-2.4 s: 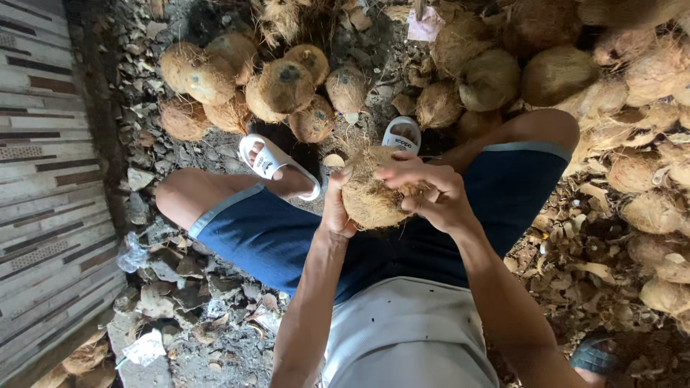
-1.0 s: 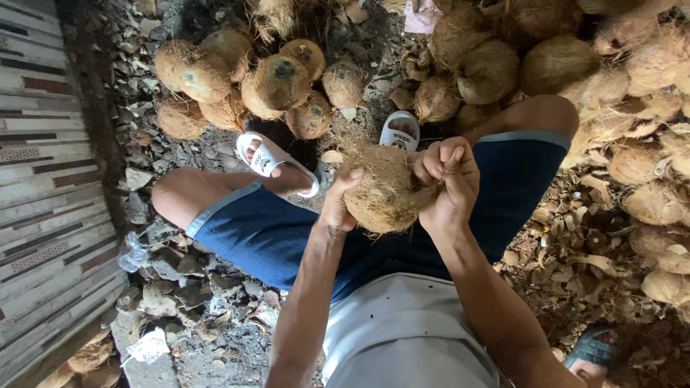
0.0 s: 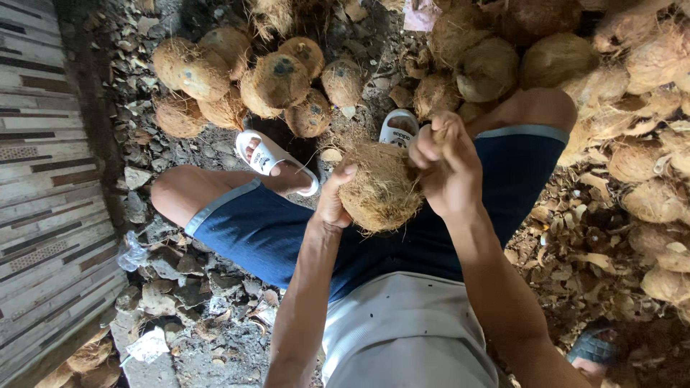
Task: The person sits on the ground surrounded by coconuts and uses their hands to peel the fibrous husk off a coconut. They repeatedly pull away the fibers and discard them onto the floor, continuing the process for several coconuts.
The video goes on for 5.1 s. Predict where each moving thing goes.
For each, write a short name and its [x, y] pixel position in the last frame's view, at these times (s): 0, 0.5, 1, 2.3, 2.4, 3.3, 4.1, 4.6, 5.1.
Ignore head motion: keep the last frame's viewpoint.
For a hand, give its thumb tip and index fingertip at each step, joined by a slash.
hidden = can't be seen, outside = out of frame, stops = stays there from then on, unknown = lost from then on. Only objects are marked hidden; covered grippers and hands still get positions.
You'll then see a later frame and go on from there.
brown fibrous coconut: [381, 189] [381, 191] [376, 203] [390, 216] [400, 234] hidden [384, 214] [341, 145] [374, 164]
small clump of coconut husk: [438, 142] [444, 144] [491, 119] outside outside outside outside hidden hidden
left hand: [361, 168]/[361, 150] [363, 173]/[372, 155] [348, 187]/[374, 173] [338, 200]/[339, 197] [312, 190]/[311, 188] [323, 217]/[319, 218] [319, 198]/[318, 200] [309, 140]/[338, 136] [348, 154]/[345, 157]
right hand: [455, 136]/[439, 133] [456, 129]/[434, 138] [532, 92]/[514, 104] outside outside [265, 12]/outside [324, 12]/outside [393, 139]/[365, 112] [399, 187]/[394, 123]

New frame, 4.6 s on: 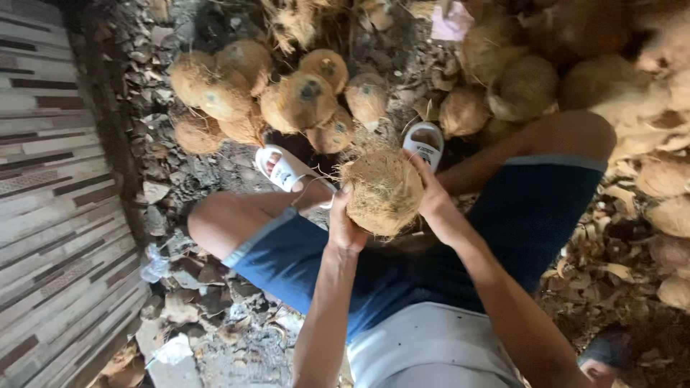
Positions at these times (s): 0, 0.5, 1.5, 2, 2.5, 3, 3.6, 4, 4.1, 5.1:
brown fibrous coconut: [382, 191] [419, 217] [431, 236] [418, 236] [418, 234] [415, 235] [413, 229] [424, 232] [425, 231] [423, 225]
left hand: [348, 185]/[374, 173] [394, 208]/[380, 195] [412, 215]/[392, 201] [398, 213]/[392, 192] [398, 205]/[401, 194] [391, 206]/[404, 198] [392, 200]/[397, 181] [397, 204]/[403, 187] [398, 205]/[405, 189] [397, 217]/[409, 193]
right hand: [445, 202]/[406, 155] [455, 259]/[444, 180] [478, 236]/[449, 237] [449, 278]/[437, 253] [455, 234]/[434, 240] [443, 250]/[435, 245] [445, 251]/[435, 240] [475, 245]/[451, 244] [478, 241]/[454, 242] [515, 220]/[502, 237]

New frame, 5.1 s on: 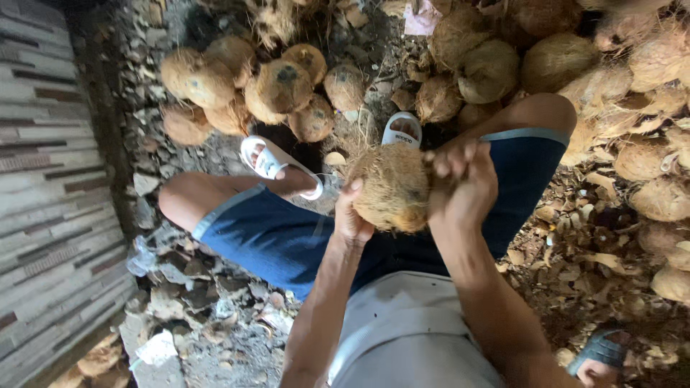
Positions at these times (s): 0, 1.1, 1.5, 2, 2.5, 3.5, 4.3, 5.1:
brown fibrous coconut: [390, 189] [388, 196] [391, 190] [377, 185] [384, 203] [370, 199] [401, 253] [383, 237]
brown tuft of coconut husk: [438, 176] [442, 145] [451, 153] [437, 134] [443, 140] hidden outside outside
left hand: [361, 176]/[378, 163] [357, 178]/[379, 166] [357, 174]/[379, 163] [338, 175]/[370, 162] [347, 182]/[377, 172] [342, 199]/[362, 192] [321, 227]/[324, 223] [321, 213]/[320, 210]
right hand: [462, 160]/[454, 180] [471, 141]/[437, 131] [492, 128]/[471, 132] [431, 136]/[423, 125] [466, 107]/[464, 110] [359, 51]/[364, 56] [276, 1]/outside [299, 3]/outside

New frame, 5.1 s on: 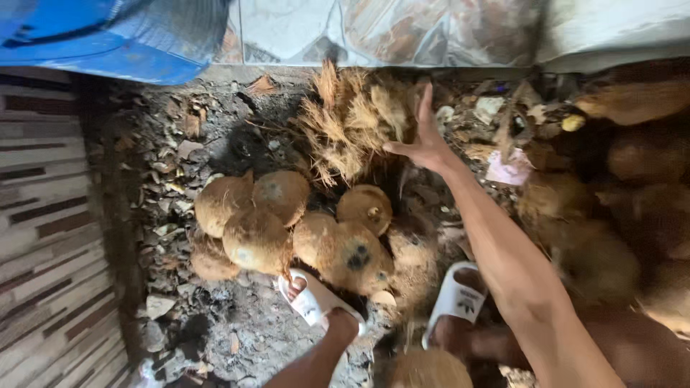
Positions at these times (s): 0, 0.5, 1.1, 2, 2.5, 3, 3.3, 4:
brown fibrous coconut: [424, 371] outside outside outside outside outside outside outside
left hand: [353, 327]/[350, 317] [384, 373]/[413, 351] outside outside outside outside outside outside
right hand: [382, 153]/[432, 88] outside/[450, 326] outside outside outside outside outside outside

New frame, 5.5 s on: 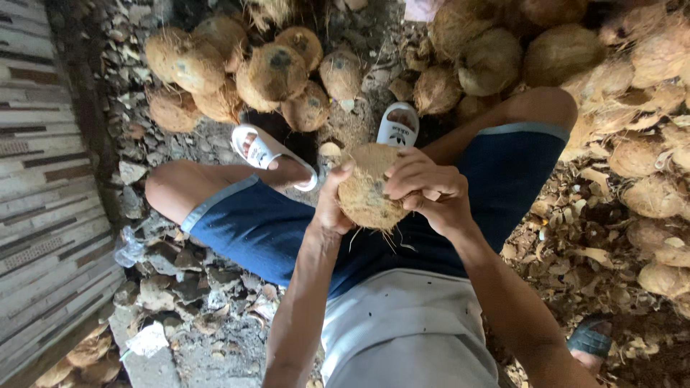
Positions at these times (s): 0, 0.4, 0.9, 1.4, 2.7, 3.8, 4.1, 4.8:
long strip of coconut husk: hidden hidden hidden [431, 189] [437, 177] [457, 163] [487, 137] [488, 127]
left hand: [355, 155]/[377, 154] [363, 163]/[374, 158] [352, 168]/[373, 160] [357, 168]/[379, 162] [362, 173]/[368, 158] [348, 183]/[369, 170] [352, 177]/[375, 166] [355, 170]/[371, 161]
right hand: [405, 204]/[391, 191] [435, 174]/[417, 189] [401, 220]/[388, 197] [453, 163]/[429, 176] [477, 137]/[451, 165] [451, 170]/[420, 164] [480, 131]/[457, 164] [479, 144]/[447, 164]

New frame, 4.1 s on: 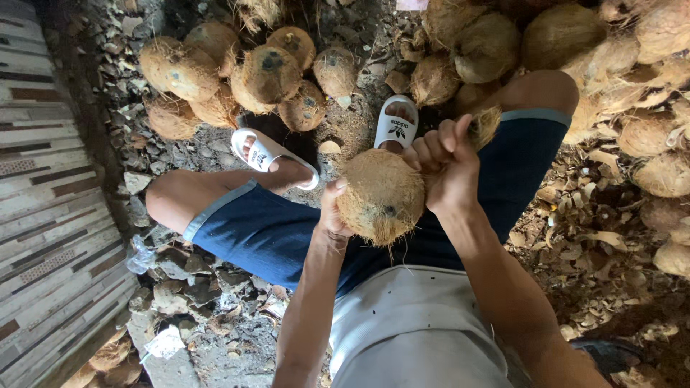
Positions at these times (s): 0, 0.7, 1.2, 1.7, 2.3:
long strip of coconut husk: [479, 129] [479, 120] [471, 112] [464, 116] [495, 128]
left hand: [347, 178]/[371, 165] [349, 171]/[366, 160] [356, 204]/[359, 163] [337, 173]/[354, 155] [338, 171]/[356, 152]
right hand: [472, 123]/[450, 158] [470, 137]/[440, 160] [461, 133]/[425, 143] [455, 122]/[442, 147] [471, 137]/[445, 155]

